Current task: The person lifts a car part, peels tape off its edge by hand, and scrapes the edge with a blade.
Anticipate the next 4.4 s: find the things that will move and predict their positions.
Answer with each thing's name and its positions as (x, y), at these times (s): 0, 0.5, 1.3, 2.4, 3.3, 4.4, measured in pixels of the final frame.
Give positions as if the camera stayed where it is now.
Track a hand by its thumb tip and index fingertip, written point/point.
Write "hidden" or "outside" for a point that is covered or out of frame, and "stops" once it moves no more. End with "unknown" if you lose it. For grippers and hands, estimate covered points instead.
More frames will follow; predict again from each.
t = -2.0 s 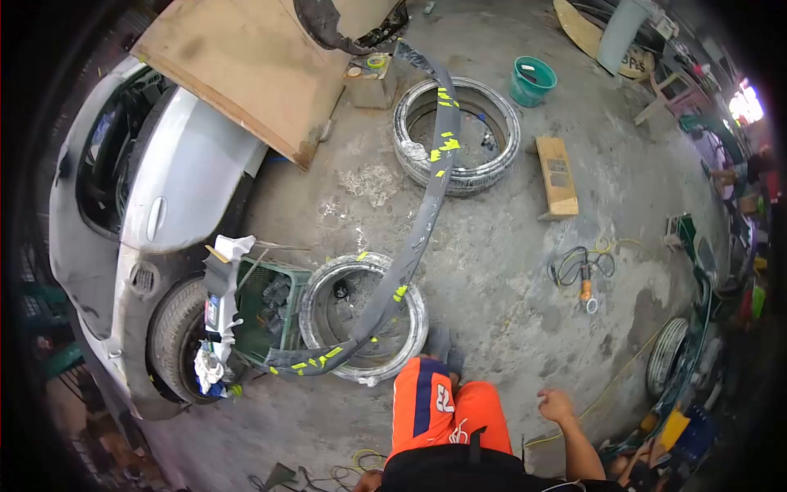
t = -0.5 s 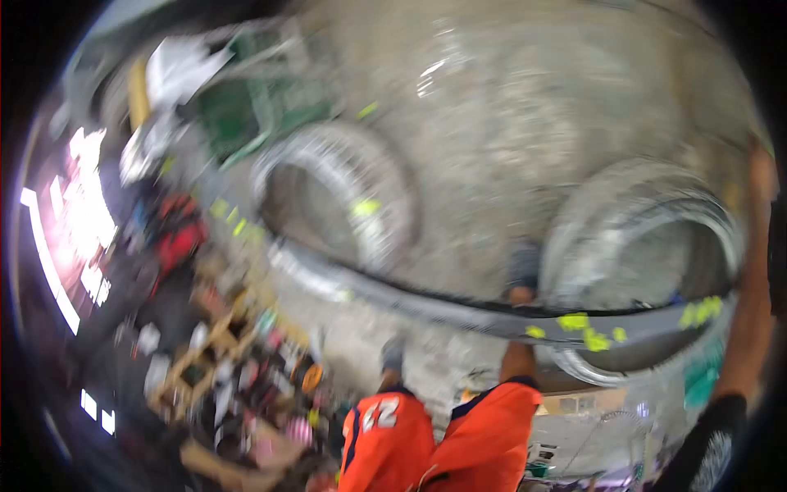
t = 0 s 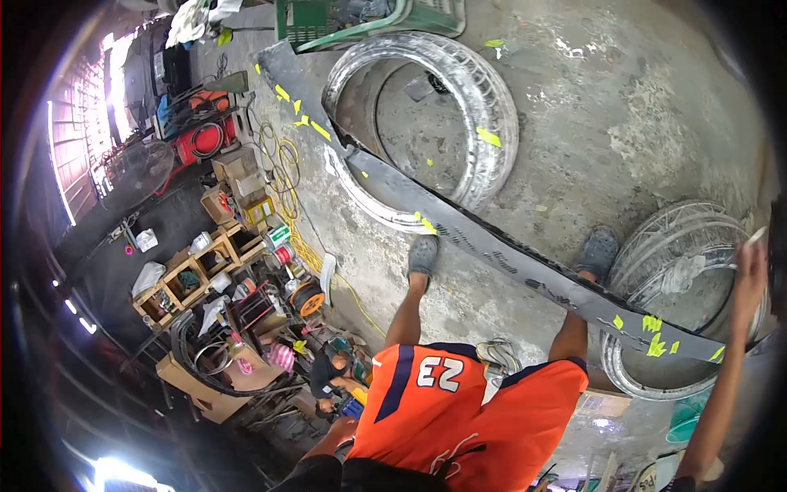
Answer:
thin metal blade: (756, 236) (486, 351) (363, 160) (361, 149) (361, 147) hidden
curled strip of neon yellow tape: hidden (307, 254) (298, 177) (328, 184) stops
left hand: (355, 433)/(357, 427) (292, 260)/(294, 260) (294, 178)/(301, 170) (325, 177)/(334, 166) (329, 172)/(337, 162) (329, 170)/(339, 160)
right hand: (748, 248)/(752, 235) (474, 356)/(490, 346) (365, 162)/(365, 157) (359, 155)/(363, 149) stops

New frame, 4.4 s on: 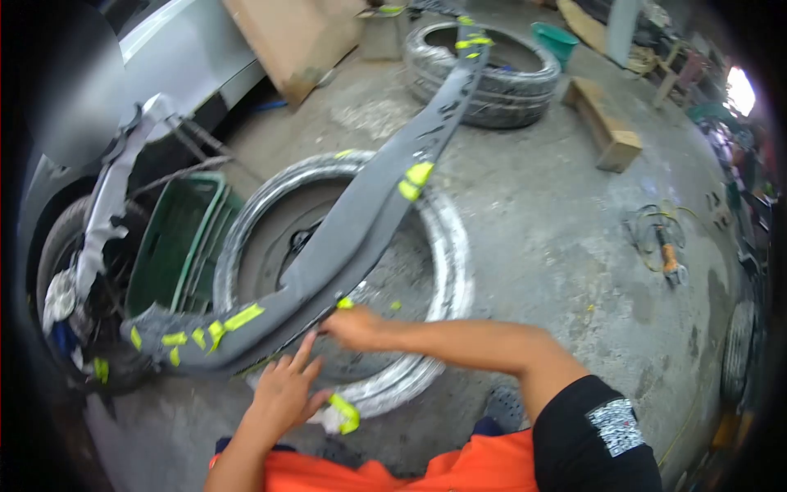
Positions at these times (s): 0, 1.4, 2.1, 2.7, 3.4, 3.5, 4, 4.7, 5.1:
long grey carbon-fibre bumper lip: (400, 166) (408, 179) (430, 145) (413, 129) (311, 163) (304, 153) (315, 92) (360, 153) (499, 138)
curled strip of neon yellow tape: (347, 413) (108, 306) (150, 335) (157, 334) (160, 339) (160, 341) (182, 362) (232, 372) (237, 360)
left hand: (325, 398)/(314, 363) (110, 315)/(121, 294) (143, 346)/(164, 326) (153, 341)/(172, 328) (152, 348)/(173, 329) (152, 350)/(174, 332) (172, 374)/(200, 354) (224, 380)/(250, 368) (230, 370)/(257, 360)
right hand: (330, 335)/(327, 331) (417, 218)/(394, 207) (453, 156)/(419, 145) (442, 114)/(410, 108) (315, 31)/(282, 42) (307, 27)/(274, 39) outside outside/(336, 13) (433, 23)/(412, 43)

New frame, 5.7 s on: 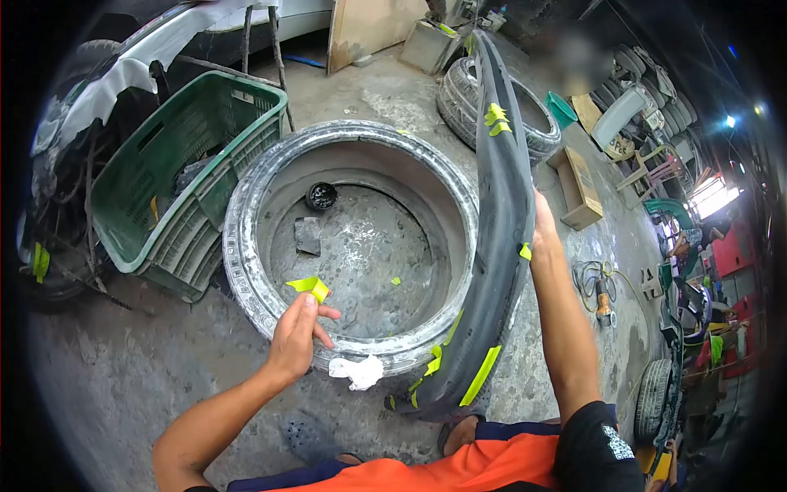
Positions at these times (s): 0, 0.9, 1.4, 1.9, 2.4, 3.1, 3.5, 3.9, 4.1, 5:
long grey carbon-fibre bumper lip: (504, 197) (508, 217) (495, 233) stops
thin metal blade: hidden hidden (547, 329) (529, 322) (528, 324) (526, 319) (525, 320) (534, 314) (532, 316) (543, 305)
curled strip of neon yellow tape: (310, 287) (476, 266) (510, 365) (518, 364) stops
left hand: (308, 296)/(328, 296) (474, 289)/(473, 264) (501, 390)/(508, 359) (511, 387)/(512, 358) (508, 388)/(514, 355) stops
right hand: (529, 173)/(503, 172) (546, 232)/(533, 242) (550, 335)/(544, 331) (533, 330)/(534, 320) (539, 320)/(536, 316) (529, 330)/(535, 321) (529, 324)/(536, 320) (531, 326)/(543, 318) (535, 325)/(541, 317) (544, 313)/(550, 299)

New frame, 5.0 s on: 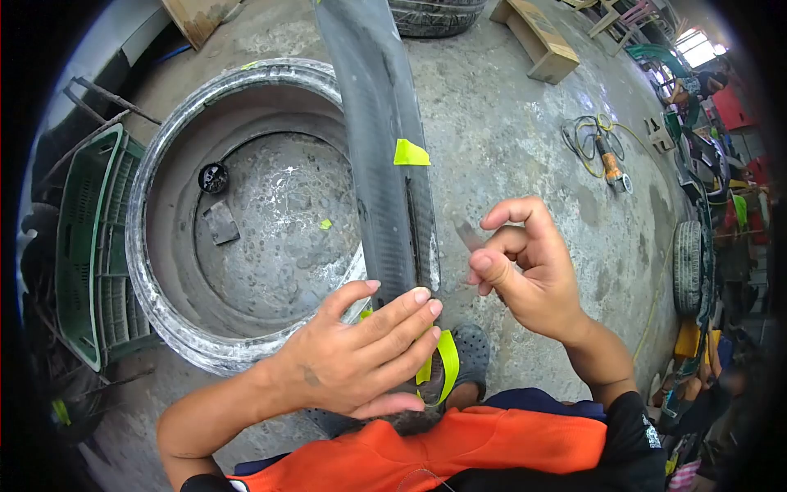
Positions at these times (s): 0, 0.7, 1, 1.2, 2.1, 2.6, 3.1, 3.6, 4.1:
long grey carbon-fibre bumper lip: (385, 119) (380, 132) (381, 137) (387, 142) (387, 125) (387, 122) (384, 120) (381, 108) (373, 103)
thin metal blade: (472, 240) (500, 239) (502, 254) (502, 252) (495, 232) (494, 233) (491, 232) (514, 258) (510, 256)
left hand: (424, 400)/(426, 338) (438, 408)/(428, 345) (437, 409)/(427, 343) (433, 409)/(422, 343) (413, 373)/(419, 294) (419, 367)/(428, 295) (427, 364)/(435, 295) (401, 371)/(404, 288) (405, 382)/(415, 290)
right hand: (475, 258)/(487, 222) (522, 259)/(501, 234) (519, 269)/(506, 238) (520, 265)/(509, 235) (512, 243)/(508, 223) (510, 244)/(502, 224) (513, 244)/(503, 224) (520, 248)/(518, 233) (513, 255)/(511, 239)

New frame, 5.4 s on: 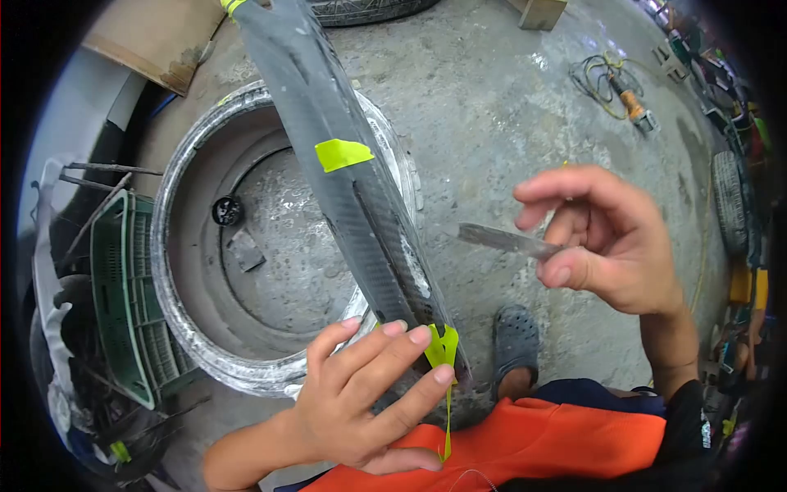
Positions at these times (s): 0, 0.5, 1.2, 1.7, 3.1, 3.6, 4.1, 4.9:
long grey carbon-fibre bumper lip: (322, 123) (331, 138) stops
thin metal blade: (514, 242) (542, 188) (518, 264) (467, 250) (453, 275) (461, 270) (462, 279) (456, 279)
curled strip of neon yellow tape: (449, 394) (472, 351) stops
left hand: (446, 459)/(444, 372) (463, 485)/(434, 417) (432, 416)/(410, 345) (421, 373)/(375, 271) (415, 352)/(387, 264) (410, 342)/(387, 265) (408, 351)/(387, 268) (414, 353)/(388, 269)
right hand: (541, 278)/(524, 186) (572, 215)/(547, 175) (549, 267)/(552, 250) (507, 262)/(511, 259) (484, 305)/(489, 274) (491, 277)/(494, 257) (481, 301)/(491, 278) (480, 306)/(492, 283)

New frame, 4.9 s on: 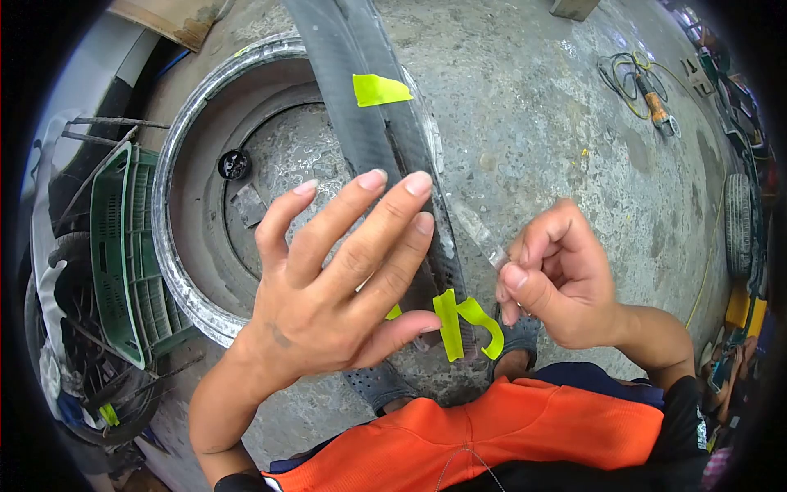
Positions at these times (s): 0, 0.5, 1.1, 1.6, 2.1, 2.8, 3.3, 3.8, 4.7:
thin metal blade: (486, 244) (477, 261) (469, 235) (472, 258) (465, 245) (464, 243) (459, 250) (475, 246) (448, 258)
left hand: (432, 321)/(415, 224) (435, 323)/(415, 224) (438, 318)/(416, 222) (433, 317)/(418, 221) (433, 317)/(418, 221) (427, 314)/(414, 226) (425, 311)/(414, 225) (424, 310)/(413, 224) (428, 299)/(412, 225)
right hand: (509, 275)/(523, 252) (490, 277)/(505, 258) (490, 261)/(514, 240) (487, 292)/(509, 263) (484, 284)/(503, 259) (474, 279)/(498, 268) (474, 294)/(493, 264) (483, 289)/(505, 262) (453, 316)/(483, 261)

